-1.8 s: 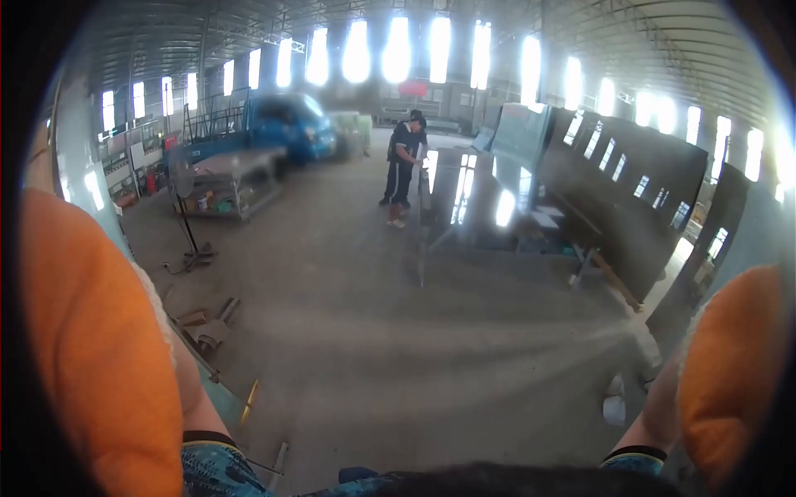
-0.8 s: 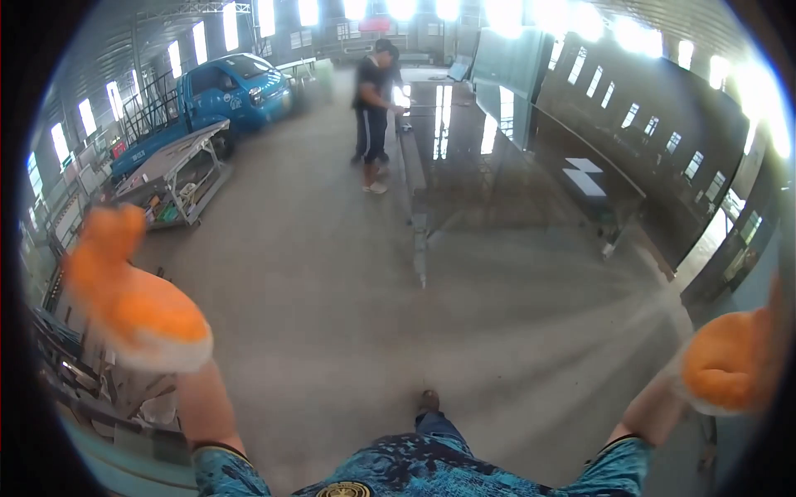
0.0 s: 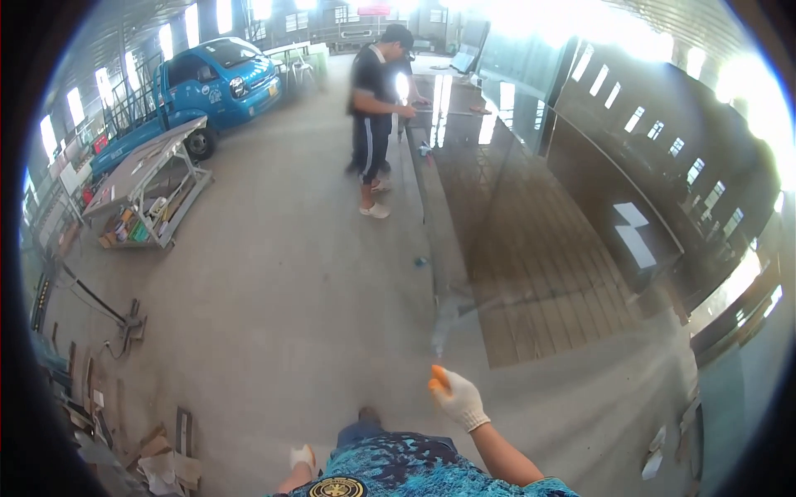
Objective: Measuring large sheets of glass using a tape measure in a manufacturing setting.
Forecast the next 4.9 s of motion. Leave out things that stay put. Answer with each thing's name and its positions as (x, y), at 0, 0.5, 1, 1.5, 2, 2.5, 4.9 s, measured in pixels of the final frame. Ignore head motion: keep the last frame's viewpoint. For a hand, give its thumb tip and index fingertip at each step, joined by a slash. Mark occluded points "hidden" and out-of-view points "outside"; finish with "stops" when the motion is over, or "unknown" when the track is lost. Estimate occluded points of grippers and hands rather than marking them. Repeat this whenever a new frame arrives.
left hand: (308, 449)/(298, 449) (319, 321)/(310, 318) (320, 321)/(317, 329) (329, 220)/(326, 227) (343, 174)/(343, 173) (350, 172)/(354, 175) (357, 172)/(356, 176)
right hand: (433, 387)/(438, 370) (430, 298)/(437, 287) (470, 208)/(480, 202) (488, 224)/(503, 226) stops

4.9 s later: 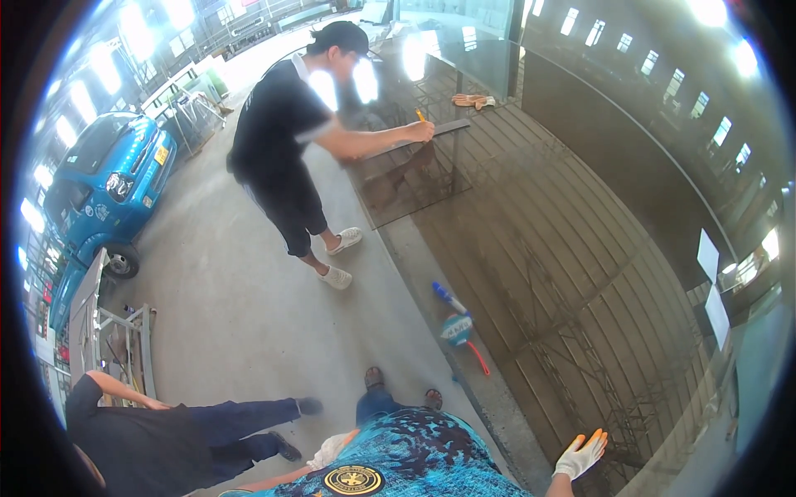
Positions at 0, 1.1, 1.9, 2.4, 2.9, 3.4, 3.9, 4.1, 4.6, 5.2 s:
left hand: (353, 438)/(354, 437) (320, 422)/(313, 428) (319, 398)/(310, 393) (334, 402)/(333, 399) (334, 416)/(333, 411) (338, 418)/(337, 414) (342, 411)/(339, 408) (341, 413)/(338, 411) (343, 419)/(339, 415) (345, 419)/(339, 417)

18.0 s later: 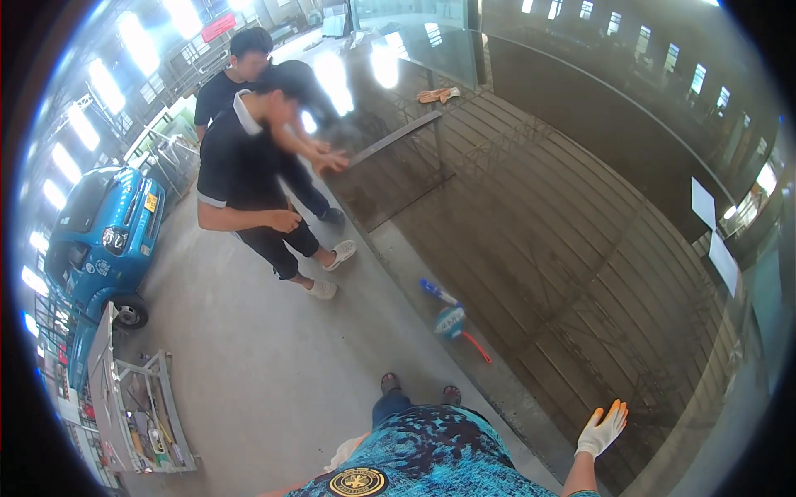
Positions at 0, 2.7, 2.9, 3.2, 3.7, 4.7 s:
left hand: (364, 441)/(356, 444) (354, 429)/(353, 432) (353, 427)/(351, 431) (348, 435)/(346, 438) (345, 436)/(343, 431) (380, 443)/(384, 429)

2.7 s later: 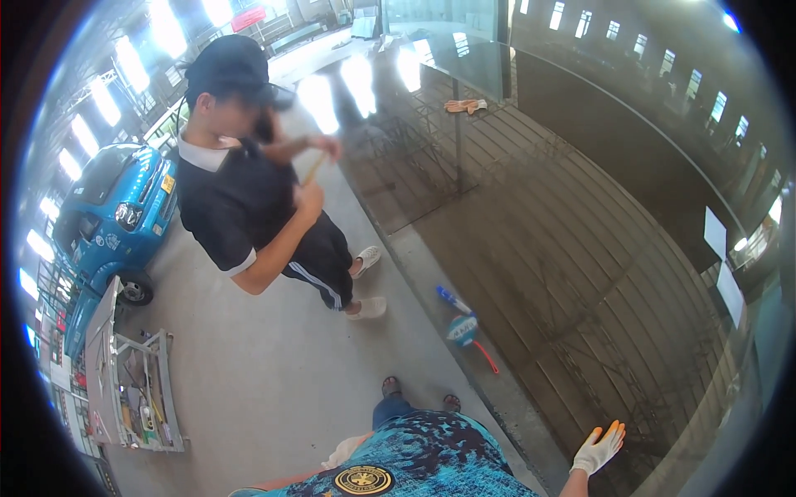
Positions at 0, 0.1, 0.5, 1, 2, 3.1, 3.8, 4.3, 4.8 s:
left hand: (353, 427)/(351, 431) (352, 426)/(350, 429) (347, 433)/(345, 436) (345, 433)/(343, 428) (380, 444)/(385, 430) (379, 440)/(380, 431) (374, 441)/(370, 437) stops

